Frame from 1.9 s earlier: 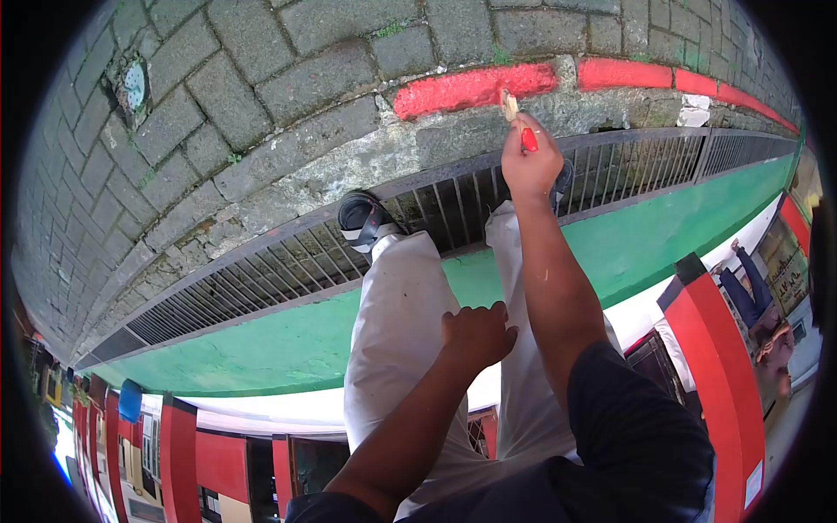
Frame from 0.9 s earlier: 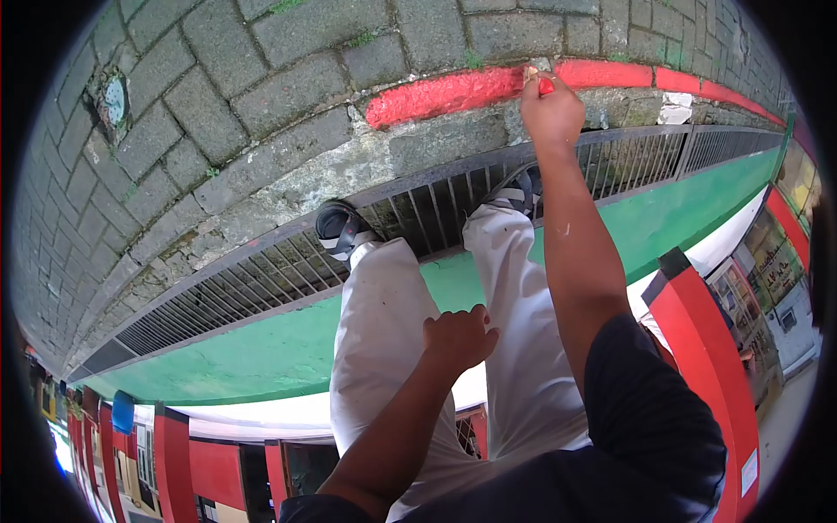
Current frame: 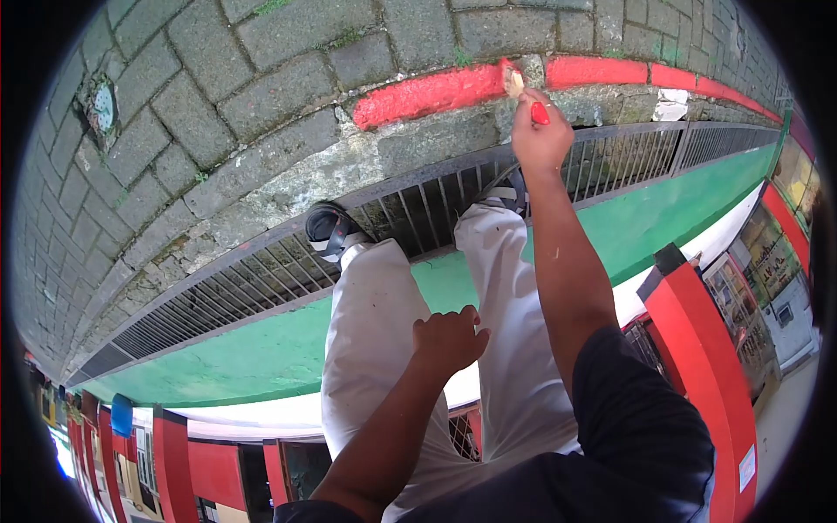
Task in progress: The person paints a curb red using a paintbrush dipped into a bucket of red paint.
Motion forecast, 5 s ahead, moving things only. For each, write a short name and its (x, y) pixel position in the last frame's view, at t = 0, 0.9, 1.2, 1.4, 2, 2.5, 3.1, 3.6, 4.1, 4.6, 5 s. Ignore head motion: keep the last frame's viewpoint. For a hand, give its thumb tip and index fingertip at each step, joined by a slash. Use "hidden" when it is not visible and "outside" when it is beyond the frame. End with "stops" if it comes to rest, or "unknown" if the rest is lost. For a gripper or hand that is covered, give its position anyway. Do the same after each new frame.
paintbrush with red-tipped handle: (522, 92) (401, 127) (397, 119) (393, 112) (402, 90) (377, 157) (472, 109) (565, 107) hidden outside outside
left hand: (486, 335)/(469, 324) (484, 335)/(469, 324) (484, 335)/(468, 324) (483, 335)/(470, 323) (487, 332)/(474, 320) (489, 331)/(474, 319) (493, 328)/(477, 318) (502, 323)/(485, 315) (514, 315)/(496, 307) (512, 319)/(494, 317) (510, 319)/(492, 317)
right hand: (521, 98)/(526, 90) (402, 142)/(404, 129) (395, 122)/(399, 115) (389, 107)/(396, 101) (404, 83)/(410, 77) (399, 168)/(397, 153) (476, 117)/(479, 107) (561, 113)/(568, 107) unknown

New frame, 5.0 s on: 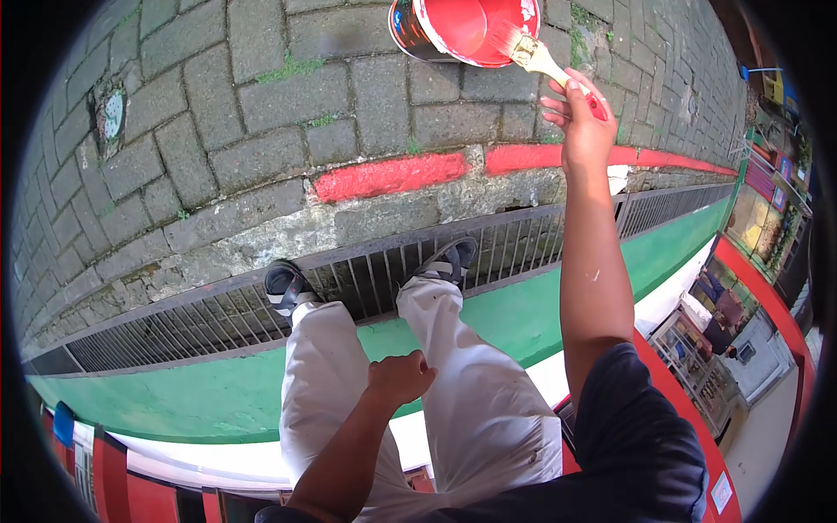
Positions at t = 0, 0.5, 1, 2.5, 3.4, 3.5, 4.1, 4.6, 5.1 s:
paintbrush with red-tipped handle: (549, 67) (546, 92) (472, 185) (484, 183) (381, 199) (343, 204) (330, 174) (356, 205) (330, 220)
left hand: (435, 371)/(420, 371) (437, 374)/(422, 373) (433, 376)/(418, 375) (431, 378)/(416, 376) (412, 397)/(399, 387) (413, 398)/(400, 388) (414, 402)/(403, 392) (414, 397)/(403, 387) (416, 394)/(405, 384)
right hand: (570, 80)/(566, 71) (582, 122)/(569, 107) (491, 191)/(486, 186) (480, 190)/(486, 182) (382, 201)/(387, 195) (349, 208)/(350, 200) (343, 167)/(347, 166) (359, 207)/(362, 198) (332, 235)/(332, 223)

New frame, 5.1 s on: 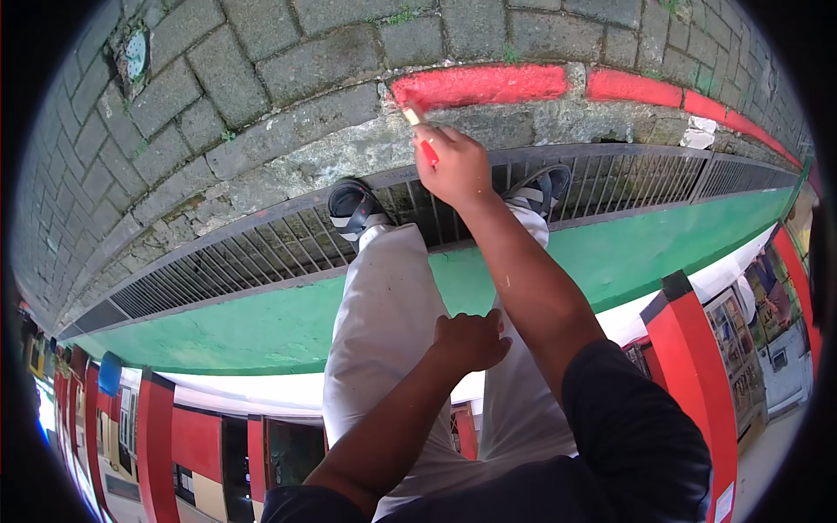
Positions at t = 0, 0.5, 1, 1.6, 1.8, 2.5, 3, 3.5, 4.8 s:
paintbrush with red-tipped handle: (417, 126) (658, 194) (724, 332) (680, 326) (666, 336) (681, 344) (690, 386) hidden hidden
bucket of red paint: outside outside outside outside outside hidden (183, 2) (199, 6) (199, 6)
left hand: (506, 342)/(492, 329) (490, 315)/(471, 317) (318, 373)/(297, 368) outside outside unknown
right hand: (419, 144)/(419, 129) (663, 208)/(666, 196) (719, 352)/(724, 337) (683, 333)/(680, 324) (671, 342)/(667, 336) (685, 353)/(685, 342) (694, 394)/(696, 383) unknown

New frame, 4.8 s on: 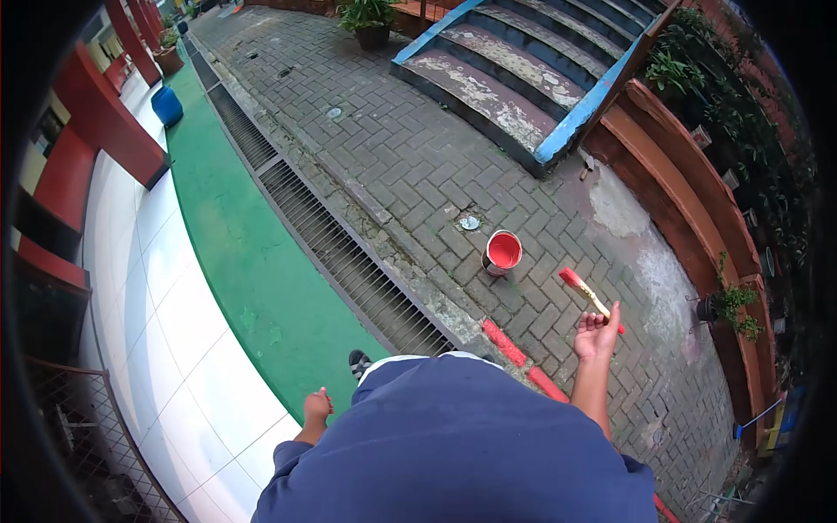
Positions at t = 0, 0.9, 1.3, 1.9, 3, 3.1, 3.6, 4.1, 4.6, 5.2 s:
paintbrush with red-tipped handle: (592, 298) (441, 150) (468, 128) (521, 126) (572, 226) (575, 241) (577, 227) (573, 244) (573, 251) (576, 250)
left hand: (323, 387)/(329, 403) (300, 368)/(301, 374) (307, 307)/(314, 318) (326, 231)/(321, 239) (348, 278)/(346, 280) (352, 293)/(349, 292) (372, 308)/(365, 302) (369, 303)/(363, 296) (367, 300)/(361, 294) (369, 288)/(365, 280)
right hand: (620, 303)/(606, 313) (467, 154)/(458, 155) (489, 127)/(479, 127) (536, 128)/(530, 128) (585, 235)/(582, 233) (587, 250)/(584, 249) (591, 238)/(587, 235) (587, 252)/(582, 250) stops

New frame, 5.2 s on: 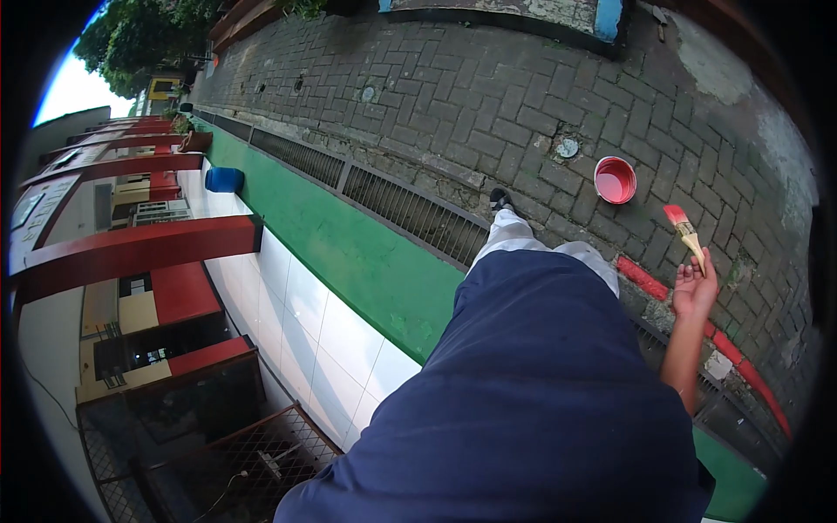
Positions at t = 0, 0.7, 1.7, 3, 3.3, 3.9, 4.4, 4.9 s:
paintbrush with red-tipped handle: (692, 241) (668, 244) (534, 234) (371, 252) (384, 226) (368, 191) (358, 191) (343, 202)
left hand: (466, 344)/(464, 326) (452, 306)/(450, 288) (369, 338)/(374, 326) (368, 256)/(394, 262) (383, 236)/(404, 240) (354, 197)/(379, 205) (364, 228)/(372, 198) (356, 251)/(355, 212)
right hand: (707, 254)/(703, 245) (684, 260)/(680, 252) (546, 250)/(550, 241) (378, 287)/(362, 276) (384, 282)/(366, 262) (394, 270)/(397, 244) (400, 280)/(384, 228) (368, 278)/(382, 245)

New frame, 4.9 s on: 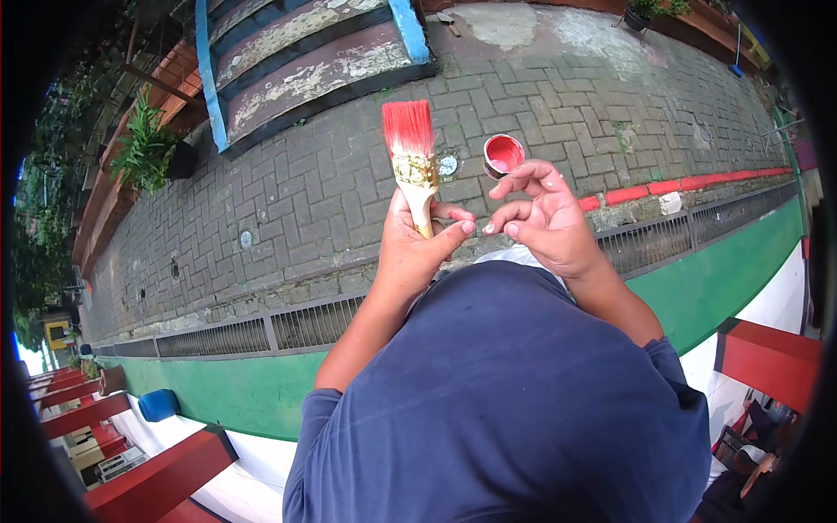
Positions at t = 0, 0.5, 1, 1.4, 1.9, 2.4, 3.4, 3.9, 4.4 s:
paintbrush with red-tipped handle: (417, 184) (414, 190) (389, 196) (393, 198) (389, 200) (388, 205) (396, 204) (390, 202) (389, 202)
left hand: (471, 223)/(436, 191) (472, 233)/(432, 194) (445, 239)/(413, 194) (445, 239)/(416, 196) (438, 245)/(412, 201) (435, 245)/(409, 201) (438, 249)/(418, 201) (432, 245)/(408, 198) (424, 239)/(404, 196)
right hand: (510, 231)/(511, 172) (491, 235)/(492, 199) (459, 243)/(434, 240) (451, 254)/(419, 254) (460, 242)/(448, 205) (454, 245)/(435, 210) (457, 244)/(445, 181) (450, 239)/(439, 182) (453, 229)/(440, 182)

